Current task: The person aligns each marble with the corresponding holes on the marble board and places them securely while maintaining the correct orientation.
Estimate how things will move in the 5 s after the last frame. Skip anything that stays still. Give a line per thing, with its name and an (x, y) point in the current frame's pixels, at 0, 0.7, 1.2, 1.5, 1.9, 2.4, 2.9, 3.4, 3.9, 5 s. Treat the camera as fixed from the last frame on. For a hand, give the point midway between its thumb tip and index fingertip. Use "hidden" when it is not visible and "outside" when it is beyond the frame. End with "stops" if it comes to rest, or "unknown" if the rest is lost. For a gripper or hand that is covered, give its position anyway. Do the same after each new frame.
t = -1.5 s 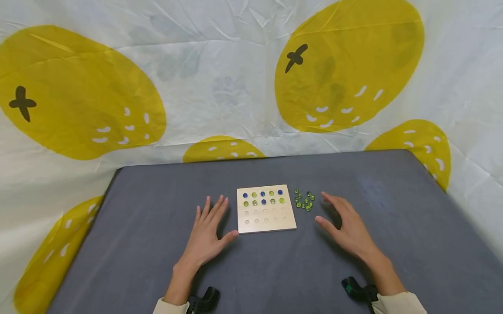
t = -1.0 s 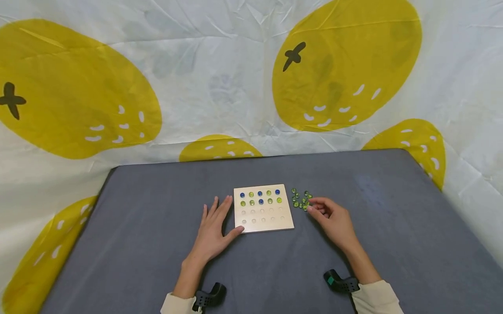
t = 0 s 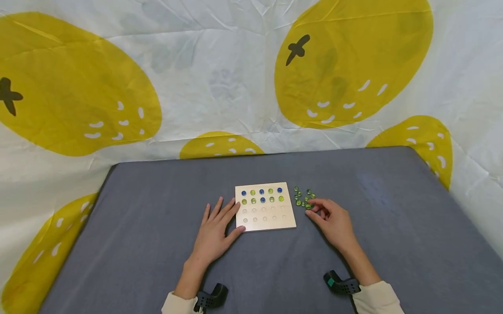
green glass marble: (307, 207) (308, 210) (308, 209) (308, 210) (309, 210) (309, 210) (309, 208) (300, 205) (285, 205) (253, 209)
right hand: (313, 208) (312, 212) (313, 212) (313, 211) (313, 211) (313, 211) (314, 210) (305, 207) (288, 207) (256, 212)

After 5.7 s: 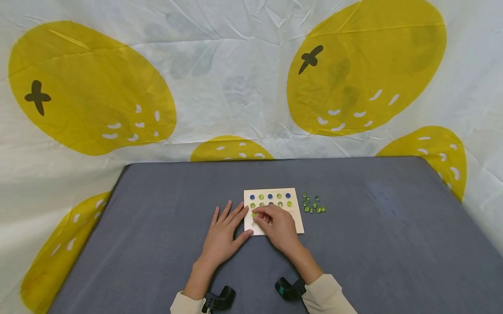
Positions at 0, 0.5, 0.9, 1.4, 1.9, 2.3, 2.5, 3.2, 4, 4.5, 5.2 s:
right hand: (258, 217) (258, 216) (257, 215) (257, 215) (257, 215) (267, 211) (274, 209) (314, 202) (332, 205) (331, 208) (330, 210)

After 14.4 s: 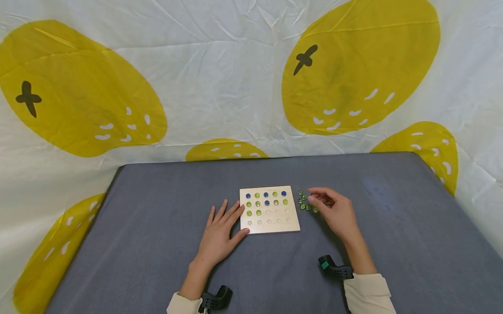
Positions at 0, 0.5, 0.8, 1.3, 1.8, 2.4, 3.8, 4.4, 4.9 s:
right hand: (314, 195) (324, 205) (324, 206) (320, 209) (319, 210) (319, 211) (319, 212) (320, 210) (316, 205)

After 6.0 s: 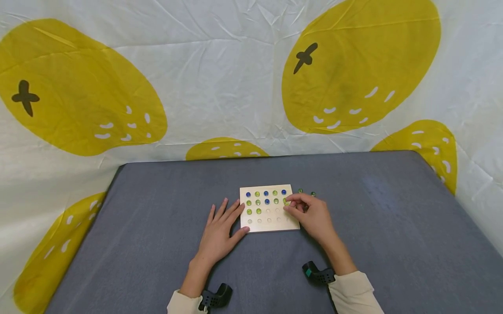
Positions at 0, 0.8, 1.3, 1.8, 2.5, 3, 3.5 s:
green glass marble: (287, 203) (275, 210) (272, 210) stops
right hand: (290, 206) (278, 212) stops

